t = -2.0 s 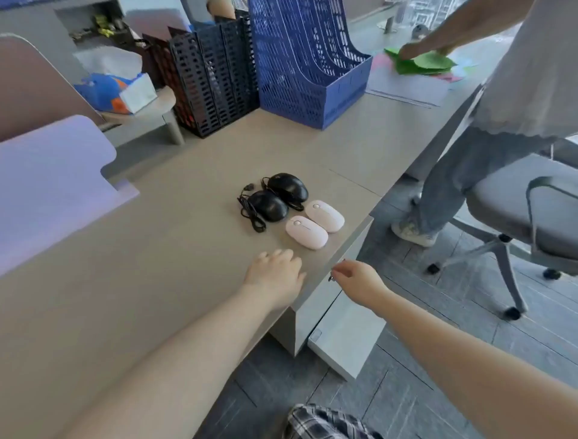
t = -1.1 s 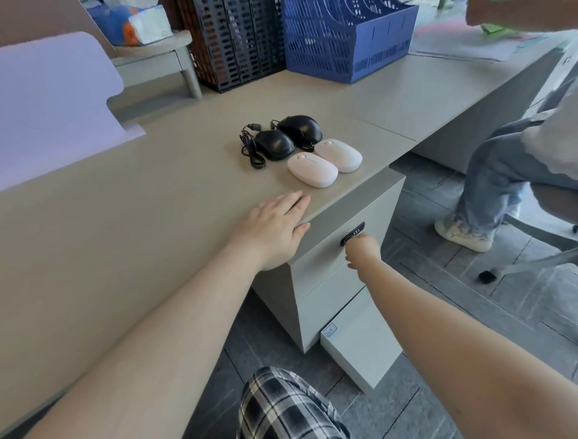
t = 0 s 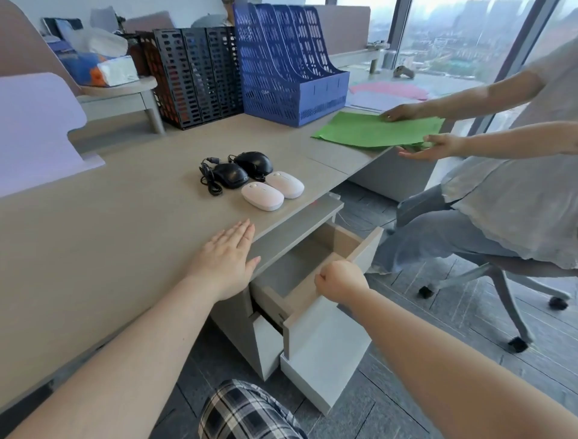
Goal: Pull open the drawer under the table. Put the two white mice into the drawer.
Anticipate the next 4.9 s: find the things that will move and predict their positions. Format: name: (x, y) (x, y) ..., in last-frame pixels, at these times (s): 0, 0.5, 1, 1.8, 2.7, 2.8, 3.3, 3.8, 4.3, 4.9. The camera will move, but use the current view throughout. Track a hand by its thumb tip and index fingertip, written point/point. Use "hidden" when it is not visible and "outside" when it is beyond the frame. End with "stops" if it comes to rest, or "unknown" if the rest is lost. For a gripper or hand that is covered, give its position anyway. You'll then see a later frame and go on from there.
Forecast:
light wooden drawer: (318, 282) (342, 310) (347, 317) stops
white wireless mouse: (263, 196) (263, 196) (263, 196) (264, 195) (319, 228) (325, 246) (318, 284) (316, 288) (309, 287) (309, 287)
white wireless mouse: (284, 185) (284, 185) (284, 185) (283, 183) (335, 206) (339, 221) (325, 270) stops
left hand: (258, 251)/(251, 218) (262, 261)/(250, 225) (257, 246)/(252, 227) (280, 206)/(252, 188) (333, 241)/(305, 202) (340, 260)/(312, 220) (326, 291)/(306, 258) (332, 301)/(303, 266) (317, 248)/(304, 240) (259, 194)/(229, 168)
right hand: (322, 273)/(329, 289) (382, 318)/(382, 328) (377, 303)/(376, 309) (290, 184)/(302, 175) (329, 218)/(342, 201) (335, 232)/(347, 216) (323, 277)/(333, 262) (325, 287)/(333, 259) (331, 263)/(337, 256) (281, 186)/(288, 172)

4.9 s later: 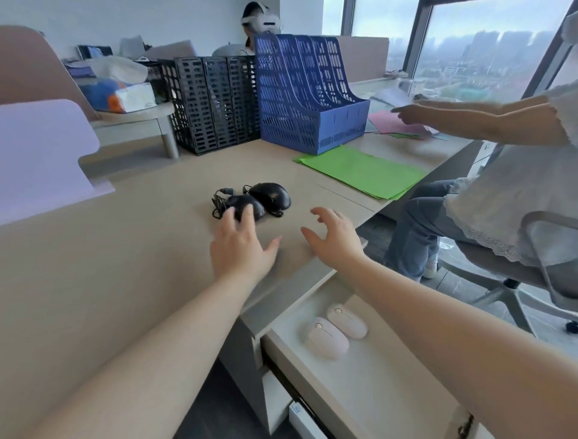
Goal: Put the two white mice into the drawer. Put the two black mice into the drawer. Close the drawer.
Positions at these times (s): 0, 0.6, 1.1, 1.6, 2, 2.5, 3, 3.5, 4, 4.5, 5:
light wooden drawer: (375, 371) (375, 371) (375, 371) (375, 371) (375, 371) (375, 371) (375, 371) (375, 371) (388, 387) (349, 355) (321, 325)
black wired mouse: (245, 206) (247, 209) (274, 230) (358, 293) (389, 347) (390, 379) (392, 398) (394, 405) (396, 416) (396, 416) hidden
black wired mouse: (270, 196) (266, 193) (291, 211) (375, 269) (398, 325) (395, 353) (387, 360) (389, 359) (401, 372) (401, 372) hidden
left hand: (278, 235)/(246, 205) (265, 219)/(240, 192) (295, 242)/(269, 213) (378, 310)/(346, 271) (405, 365)/(373, 321) (401, 399)/(374, 354) (404, 416)/(375, 383) (385, 406)/(369, 376) (365, 289)/(362, 267) (278, 252)/(255, 239) (271, 246)/(256, 227)
right hand: (303, 226)/(311, 209) (263, 200)/(273, 179) (289, 220)/(299, 197) (372, 280)/(375, 261) (398, 334)/(399, 314) (394, 363)/(394, 340) (393, 380)/(388, 344) (390, 370)/(394, 350) (468, 377)/(491, 348) (416, 330)/(434, 331) (347, 313)/(338, 317)

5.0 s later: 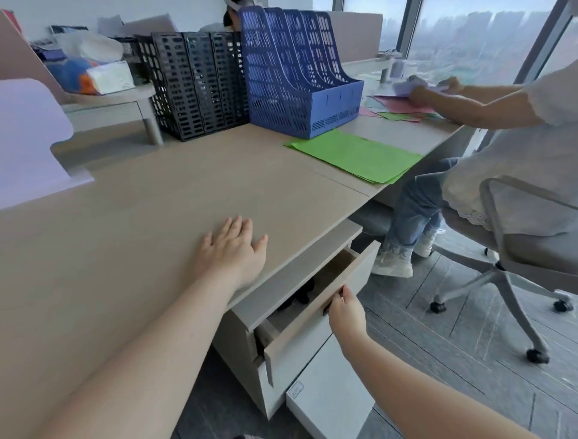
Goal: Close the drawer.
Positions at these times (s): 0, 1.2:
light wooden drawer: (316, 312) (308, 294)
left hand: (262, 234)/(246, 214) (245, 248)/(232, 226)
right hand: (342, 299)/(332, 304) (326, 296)/(325, 292)

